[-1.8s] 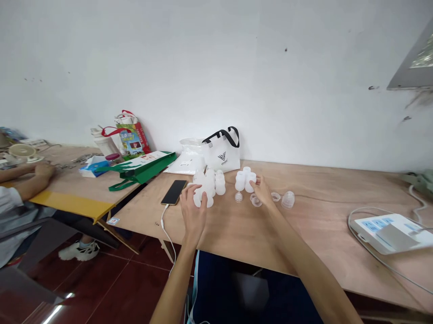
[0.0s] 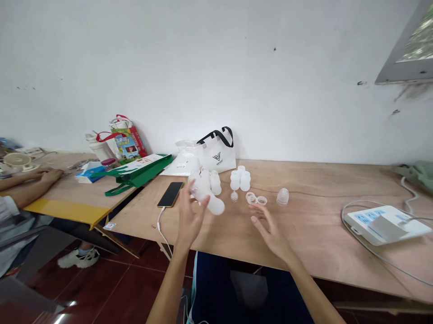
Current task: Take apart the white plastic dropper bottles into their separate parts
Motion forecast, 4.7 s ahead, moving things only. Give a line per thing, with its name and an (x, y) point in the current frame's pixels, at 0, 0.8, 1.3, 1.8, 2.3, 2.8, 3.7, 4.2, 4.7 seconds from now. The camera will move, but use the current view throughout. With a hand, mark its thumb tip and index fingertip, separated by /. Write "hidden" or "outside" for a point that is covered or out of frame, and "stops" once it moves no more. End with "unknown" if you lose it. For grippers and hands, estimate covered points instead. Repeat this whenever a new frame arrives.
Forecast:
white plastic dropper bottle: (212, 204) (258, 224) (266, 221) (297, 207) (316, 207) (290, 212) (281, 218) (279, 219) (272, 230)
clear plastic dome cap: hidden (243, 215) (251, 211) (280, 194) (287, 187) (286, 192) stops
translucent dropper tip: hidden hidden hidden hidden (310, 188) (275, 203) (234, 183) (235, 190) (234, 194)
white plastic screw ring: hidden hidden hidden (287, 198) (312, 195) (280, 206) (274, 206) (271, 208) (260, 217)
left hand: (208, 197)/(196, 182) (253, 217)/(245, 210) (257, 212)/(255, 206) (286, 193)/(283, 190) (290, 191)/(288, 182) (283, 204)/(283, 202) (232, 186)/(236, 185) (232, 193)/(237, 191) (265, 230)/(272, 219)
right hand: (254, 218)/(251, 207) (255, 229)/(254, 222) (260, 224)/(258, 213) (289, 209)/(291, 205) (310, 201)/(307, 201) (282, 212)/(280, 207) (274, 209)/(272, 209) (271, 211)/(271, 210) (269, 215)/(261, 207)

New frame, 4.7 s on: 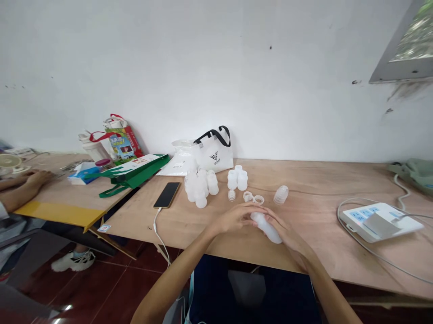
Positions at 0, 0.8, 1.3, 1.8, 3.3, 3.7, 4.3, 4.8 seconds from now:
white plastic dropper bottle: (269, 229) (273, 193) (255, 177) (249, 175) stops
white plastic dropper bottle: (200, 196) (200, 196) (200, 196) (197, 196) (260, 228) (255, 223) (259, 222) (286, 222)
clear plastic dome cap: hidden hidden hidden hidden (244, 210) (240, 212) (244, 211) (253, 182)
white plastic screw ring: (257, 217) (258, 196) (258, 200) stops
left hand: (262, 230)/(268, 218) (256, 202)/(257, 196) (257, 207)/(260, 198) (197, 192)/(196, 187) (247, 216)/(246, 207) (248, 216)/(247, 208) (251, 210)/(251, 207) (255, 180)/(253, 179)
right hand: (266, 215)/(258, 207) (269, 197)/(279, 187) (254, 176)/(256, 171) unknown

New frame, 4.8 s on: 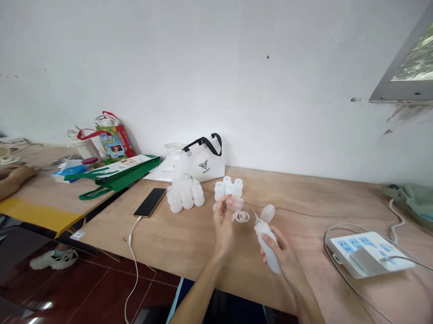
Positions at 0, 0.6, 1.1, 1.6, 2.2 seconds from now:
white plastic dropper bottle: (269, 248) (307, 241) (259, 246) (237, 250) (244, 239)
clear plastic dome cap: (235, 203) (269, 206) (266, 209) stops
translucent dropper tip: (258, 221) (312, 215) (241, 237) (215, 243) hidden
left hand: (236, 202)/(236, 198) (272, 214)/(274, 199) (244, 235)/(244, 233) (218, 243)/(220, 243) unknown
right hand: (264, 232)/(259, 229) (308, 229)/(303, 230) (250, 248)/(247, 239) (226, 261)/(224, 248) (235, 243)/(239, 231)

